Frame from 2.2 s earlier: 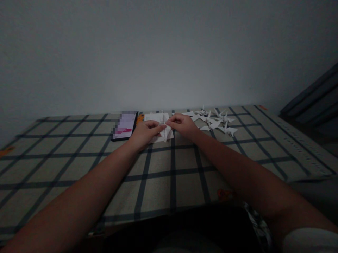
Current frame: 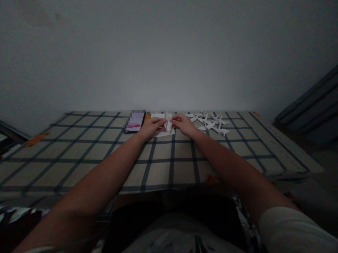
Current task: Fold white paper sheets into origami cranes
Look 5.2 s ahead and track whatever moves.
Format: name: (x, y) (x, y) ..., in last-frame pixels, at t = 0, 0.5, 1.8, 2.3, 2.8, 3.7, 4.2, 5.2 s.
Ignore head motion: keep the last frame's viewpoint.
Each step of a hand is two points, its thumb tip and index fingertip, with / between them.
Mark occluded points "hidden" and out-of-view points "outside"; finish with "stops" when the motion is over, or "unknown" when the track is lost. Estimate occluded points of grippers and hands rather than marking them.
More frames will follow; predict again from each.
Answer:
left hand: (168, 121)/(167, 124) (171, 118)/(169, 120) (168, 119)/(165, 119) (168, 118)/(164, 117) (168, 118)/(165, 118) (167, 117)/(163, 117) (167, 116)/(165, 119) (168, 118)/(165, 120)
right hand: (169, 121)/(172, 120) (171, 120)/(173, 117) (167, 125)/(167, 117) (167, 125)/(166, 117) (166, 126)/(166, 119) (166, 124)/(166, 125) (166, 126)/(167, 130) (169, 117)/(171, 118)

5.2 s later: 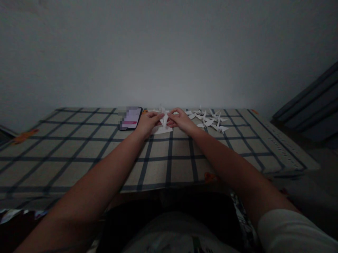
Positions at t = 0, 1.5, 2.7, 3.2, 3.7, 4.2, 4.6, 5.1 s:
partly folded white paper crane: (164, 119) (168, 124) (167, 127) (168, 126) (168, 121) stops
left hand: (165, 114)/(162, 117) (169, 120)/(166, 122) (168, 122)/(166, 126) (169, 122)/(167, 125) (166, 118)/(166, 119) (166, 117)/(165, 112) (166, 120)/(164, 110) (167, 121)/(165, 110)
right hand: (166, 114)/(169, 114) (167, 120)/(169, 121) (168, 117)/(170, 122) (169, 117)/(173, 121) (170, 111)/(170, 115) (167, 117)/(168, 117) stops

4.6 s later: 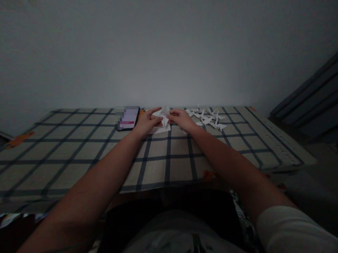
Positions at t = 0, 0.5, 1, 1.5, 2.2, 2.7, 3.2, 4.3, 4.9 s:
left hand: (164, 119)/(162, 109) (165, 120)/(163, 109) (166, 120)/(162, 110) (166, 123)/(163, 110) (162, 116)/(158, 107) (165, 118)/(161, 108) (166, 120)/(163, 109) (164, 115)/(165, 117) (161, 115)/(162, 115)

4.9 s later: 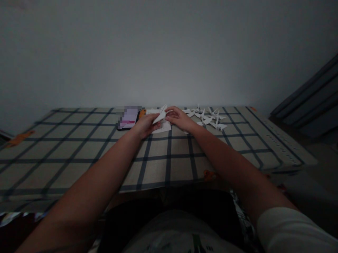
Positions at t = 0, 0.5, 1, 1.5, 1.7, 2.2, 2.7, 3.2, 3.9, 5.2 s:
partly folded white paper crane: (161, 115) (162, 117) (161, 121) (162, 121) (162, 122) (163, 121) (165, 121) (165, 120) (167, 117) (168, 117)
left hand: (161, 115)/(162, 115) (163, 117)/(164, 117) (164, 120)/(164, 118) (166, 120)/(165, 119) (165, 120)/(164, 122) (165, 120)/(165, 120) (167, 122)/(167, 121) stops
right hand: (166, 120)/(165, 113) (166, 120)/(163, 118) (166, 121)/(165, 119) (166, 123)/(165, 120) (165, 123)/(165, 122) (166, 119)/(167, 120) (167, 119)/(168, 119) (167, 116)/(169, 116) (168, 113)/(171, 118) (166, 116)/(171, 121)

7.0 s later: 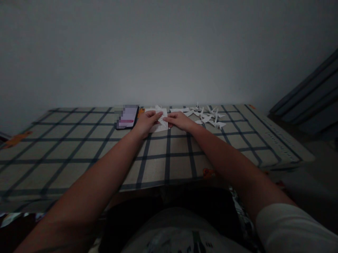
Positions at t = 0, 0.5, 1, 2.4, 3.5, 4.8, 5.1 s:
right hand: (163, 119)/(168, 124) (164, 119)/(166, 122) (162, 121)/(163, 115) (164, 117)/(164, 118) (166, 114)/(167, 114) (166, 115)/(167, 117) (165, 115)/(169, 110)

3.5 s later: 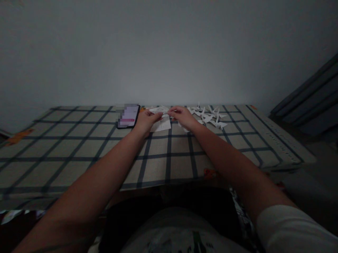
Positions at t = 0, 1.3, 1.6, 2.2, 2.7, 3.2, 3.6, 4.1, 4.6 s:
partly folded white paper crane: (162, 113) (163, 114) (163, 114) (166, 117) (164, 121) (164, 123) (165, 124) (164, 117) (166, 117)
left hand: (164, 114)/(162, 111) (166, 114)/(163, 112) (164, 112)/(160, 110) (167, 118)/(164, 117) (167, 116)/(165, 117) (169, 119)/(165, 121) (169, 120)/(167, 124) (166, 114)/(166, 115) (166, 116)/(163, 118)
right hand: (167, 113)/(168, 114) (167, 114)/(168, 116) (166, 114)/(170, 110) (169, 115)/(170, 105) (166, 114)/(168, 117) (166, 116)/(169, 118) (167, 113)/(171, 119) (165, 117)/(167, 119) (166, 116)/(168, 118)

